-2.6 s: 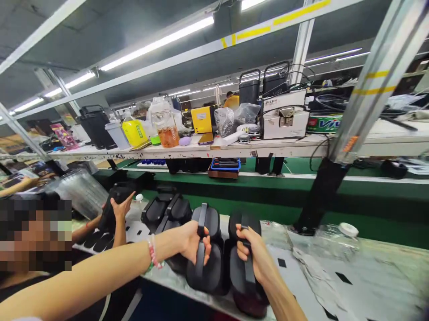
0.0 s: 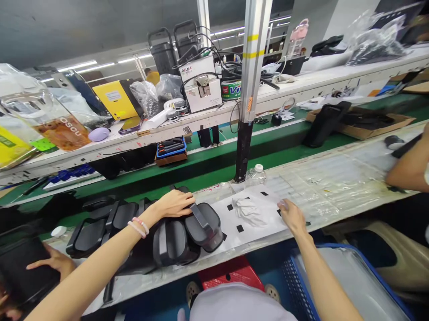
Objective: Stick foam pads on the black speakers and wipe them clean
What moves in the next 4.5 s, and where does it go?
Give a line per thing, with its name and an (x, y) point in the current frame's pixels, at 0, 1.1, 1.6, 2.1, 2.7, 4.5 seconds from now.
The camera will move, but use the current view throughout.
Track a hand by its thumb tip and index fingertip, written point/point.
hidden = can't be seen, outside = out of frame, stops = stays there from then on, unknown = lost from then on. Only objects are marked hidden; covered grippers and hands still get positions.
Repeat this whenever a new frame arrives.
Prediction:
pair of black speakers with handles: (170, 232) (165, 234) (166, 231) (210, 222) (353, 190) (302, 175)
pair of black speakers with handles: (200, 221) (194, 220) (233, 220) (368, 210) (342, 173) (351, 167)
left hand: (194, 212)/(194, 209) (167, 223)/(147, 204) (170, 223)/(153, 214) (201, 211)/(197, 205) (353, 164)/(333, 159) (222, 205)/(218, 204)
right hand: (281, 204)/(280, 201) (178, 205)/(178, 195) (229, 204)/(231, 196) (359, 185)/(349, 179) (342, 150)/(342, 148) (309, 159)/(303, 146)

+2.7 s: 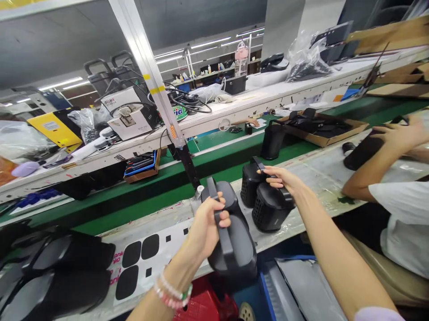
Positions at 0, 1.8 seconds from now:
pair of black speakers with handles: (228, 232) (232, 199)
left hand: (223, 206)/(220, 197) (175, 227)/(173, 225)
right hand: (262, 175)/(263, 171) (232, 185)/(232, 169)

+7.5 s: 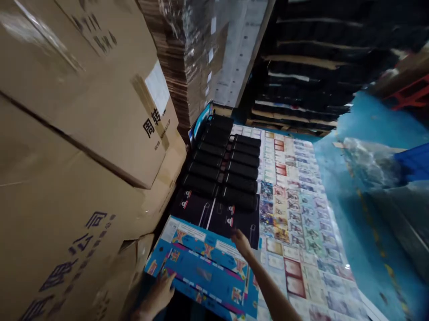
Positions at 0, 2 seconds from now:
right hand: (230, 230)/(232, 229) (236, 203)/(240, 213)

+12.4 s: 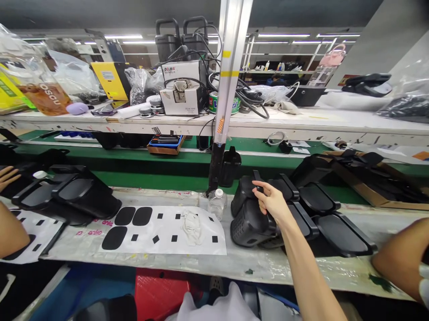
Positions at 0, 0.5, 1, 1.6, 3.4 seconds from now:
black speaker with handle: hidden hidden (196, 307) (204, 262) hidden
black speaker with handle: hidden hidden (195, 266) (285, 265) hidden
pair of black speakers with handles: (82, 198) (82, 198) (82, 198) (82, 198) (74, 207)
right hand: (253, 191)/(252, 183) (262, 197)/(263, 187) (192, 297)/(193, 276) (294, 260)/(303, 263) (193, 253)/(194, 251)

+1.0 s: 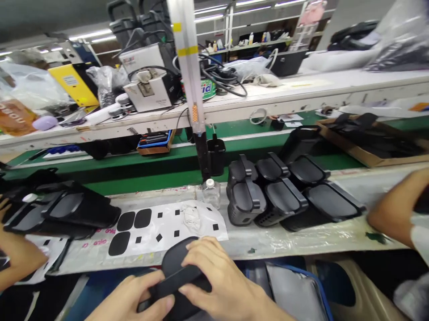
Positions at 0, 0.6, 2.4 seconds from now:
black speaker with handle: (184, 299) (192, 254) hidden
black speaker with handle: (182, 260) (278, 240) hidden
pair of black speakers with handles: (70, 212) (70, 212) (69, 223)
right hand: (180, 290)/(181, 269) (286, 234)/(295, 235) (192, 245)/(193, 242)

